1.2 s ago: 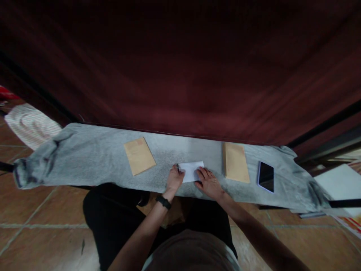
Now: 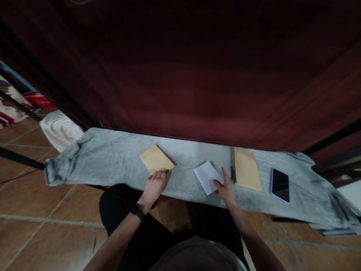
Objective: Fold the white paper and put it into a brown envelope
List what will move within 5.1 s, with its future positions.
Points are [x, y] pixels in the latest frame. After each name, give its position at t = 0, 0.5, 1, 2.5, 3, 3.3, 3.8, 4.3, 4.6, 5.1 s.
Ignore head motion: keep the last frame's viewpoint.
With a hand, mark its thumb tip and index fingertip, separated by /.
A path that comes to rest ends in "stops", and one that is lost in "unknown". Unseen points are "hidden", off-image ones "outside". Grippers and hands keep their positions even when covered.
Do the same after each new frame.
folded white paper: [209, 177] [217, 176] [220, 173] [220, 173] [220, 173] [220, 173] [218, 175] [224, 170] [217, 182] [217, 181]
brown envelope: [157, 162] [181, 169] [182, 170] [191, 180] [193, 177] [194, 180] [188, 170] [181, 169] stops
left hand: [164, 179]/[168, 174] [193, 189]/[194, 175] [190, 192]/[192, 169] [191, 203]/[205, 174] [195, 195]/[205, 172] [197, 194]/[206, 175] [188, 181]/[195, 159] [182, 178]/[190, 158] [183, 180]/[191, 160] [183, 182]/[192, 161]
right hand: [214, 181]/[221, 169] [225, 182]/[220, 178] [199, 180]/[197, 180] unknown

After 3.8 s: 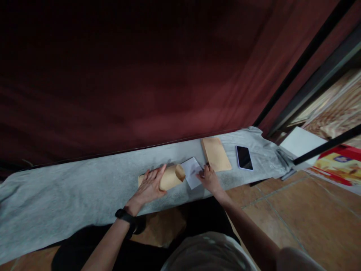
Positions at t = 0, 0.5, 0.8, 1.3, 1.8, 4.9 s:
folded white paper: [193, 172] [196, 165] [192, 180] [191, 179] [193, 177] [186, 170]
brown envelope: [162, 179] [156, 181] [156, 183] [156, 182] [158, 182] [164, 176]
right hand: [197, 176]/[200, 170] [202, 172]/[202, 171] [201, 180]/[199, 179] [198, 177]/[196, 176] [198, 173]/[194, 170] [188, 168]/[185, 168]

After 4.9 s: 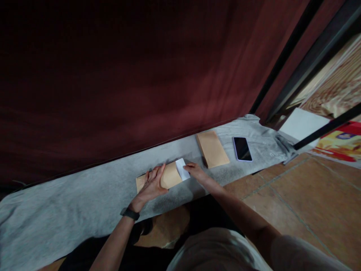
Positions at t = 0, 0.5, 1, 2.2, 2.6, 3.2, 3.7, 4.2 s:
brown envelope: [160, 179] [169, 172] [174, 165] [172, 165] [174, 167] [174, 165] [172, 165] [201, 141]
left hand: [167, 190]/[165, 165] [169, 184]/[165, 165] [179, 185]/[181, 174] [184, 172]/[183, 163] [173, 154]/[173, 147] [180, 184]/[178, 174] [178, 176]/[166, 167] [200, 161]/[197, 156]
right hand: [184, 167]/[181, 167] [181, 169]/[180, 171] [180, 179]/[183, 182] [183, 187]/[180, 176] [182, 186]/[178, 174] [182, 186]/[178, 175] [180, 185]/[178, 173] [211, 158]/[206, 157]

